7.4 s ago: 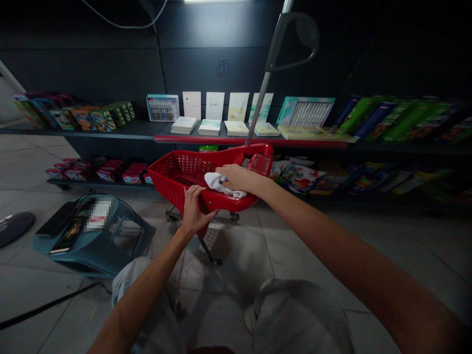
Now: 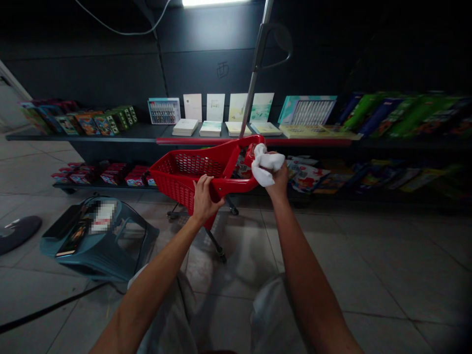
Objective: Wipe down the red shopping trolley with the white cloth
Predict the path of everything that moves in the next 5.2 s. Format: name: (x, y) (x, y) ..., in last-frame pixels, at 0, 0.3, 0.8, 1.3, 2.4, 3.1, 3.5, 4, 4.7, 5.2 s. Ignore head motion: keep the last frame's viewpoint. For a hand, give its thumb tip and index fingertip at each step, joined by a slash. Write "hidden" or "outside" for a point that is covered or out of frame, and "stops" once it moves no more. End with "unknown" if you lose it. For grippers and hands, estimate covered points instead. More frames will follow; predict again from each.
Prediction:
red shopping trolley: (209, 179) (211, 179) (208, 182) (202, 188) (212, 196) (213, 193) (213, 193) (219, 193) (226, 191) (221, 194)
white cloth: (264, 165) (260, 169) (261, 169) (253, 170) (246, 206) (252, 202) (282, 204) (250, 227) (268, 227) (308, 200)
left hand: (222, 197)/(213, 177) (221, 200)/(210, 180) (209, 204)/(195, 186) (191, 214)/(180, 192) (176, 215)/(171, 187) (228, 214)/(225, 193) (219, 213)/(213, 194) (200, 202)/(204, 194) (191, 196)/(200, 187) (178, 191)/(190, 184)
right hand: (258, 166)/(264, 157) (255, 169)/(258, 158) (258, 167)/(259, 159) (255, 168)/(257, 167) (253, 195)/(241, 183) (257, 192)/(249, 186) (288, 195)/(276, 185) (255, 217)/(237, 208) (274, 221)/(257, 218) (311, 190)/(305, 182)

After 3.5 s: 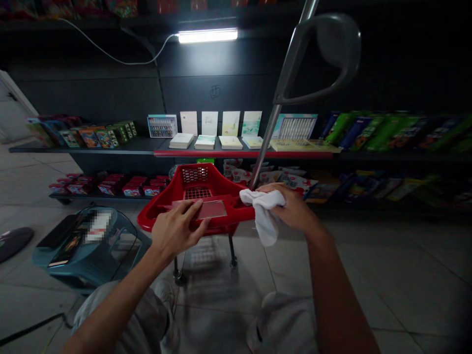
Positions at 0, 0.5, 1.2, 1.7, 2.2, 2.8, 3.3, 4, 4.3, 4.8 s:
red shopping trolley: (202, 202) (207, 201) (213, 199) (210, 202) (205, 203) (203, 202) (204, 201) (207, 204) (216, 199) (219, 202)
white cloth: (264, 211) (233, 231) (247, 230) (280, 206) (245, 195) (246, 194) (234, 209) (215, 166) (202, 205) (196, 208)
left hand: (207, 219)/(202, 202) (190, 210)/(194, 202) (182, 204)/(191, 196) (171, 199)/(182, 193) (168, 197)/(180, 192) (207, 228)/(216, 218) (195, 222)/(202, 223) (174, 206)/(183, 212) (167, 198)/(177, 206) (175, 211)/(179, 204)
right hand: (269, 203)/(258, 194) (238, 222)/(222, 214) (253, 225)/(238, 222) (282, 198)/(278, 191) (244, 200)/(249, 192) (249, 193)/(247, 183) (233, 216)/(229, 208) (216, 172)/(216, 165) (207, 207)/(203, 196) (202, 210)/(197, 207)

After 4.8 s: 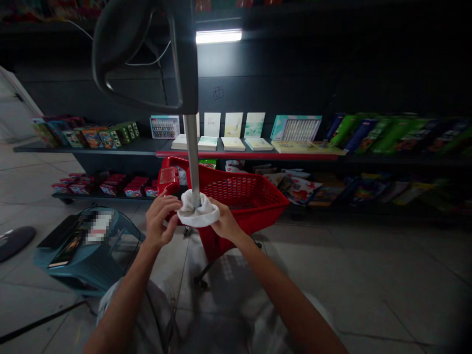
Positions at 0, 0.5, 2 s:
red shopping trolley: (222, 205) (217, 201) (210, 197)
white cloth: (198, 210) (218, 208) (243, 209)
left hand: (176, 214)/(180, 207) (176, 202)/(172, 197) (178, 192)/(166, 183)
right hand: (204, 213)/(199, 209) (230, 211)/(223, 204) (250, 206)/(245, 200)

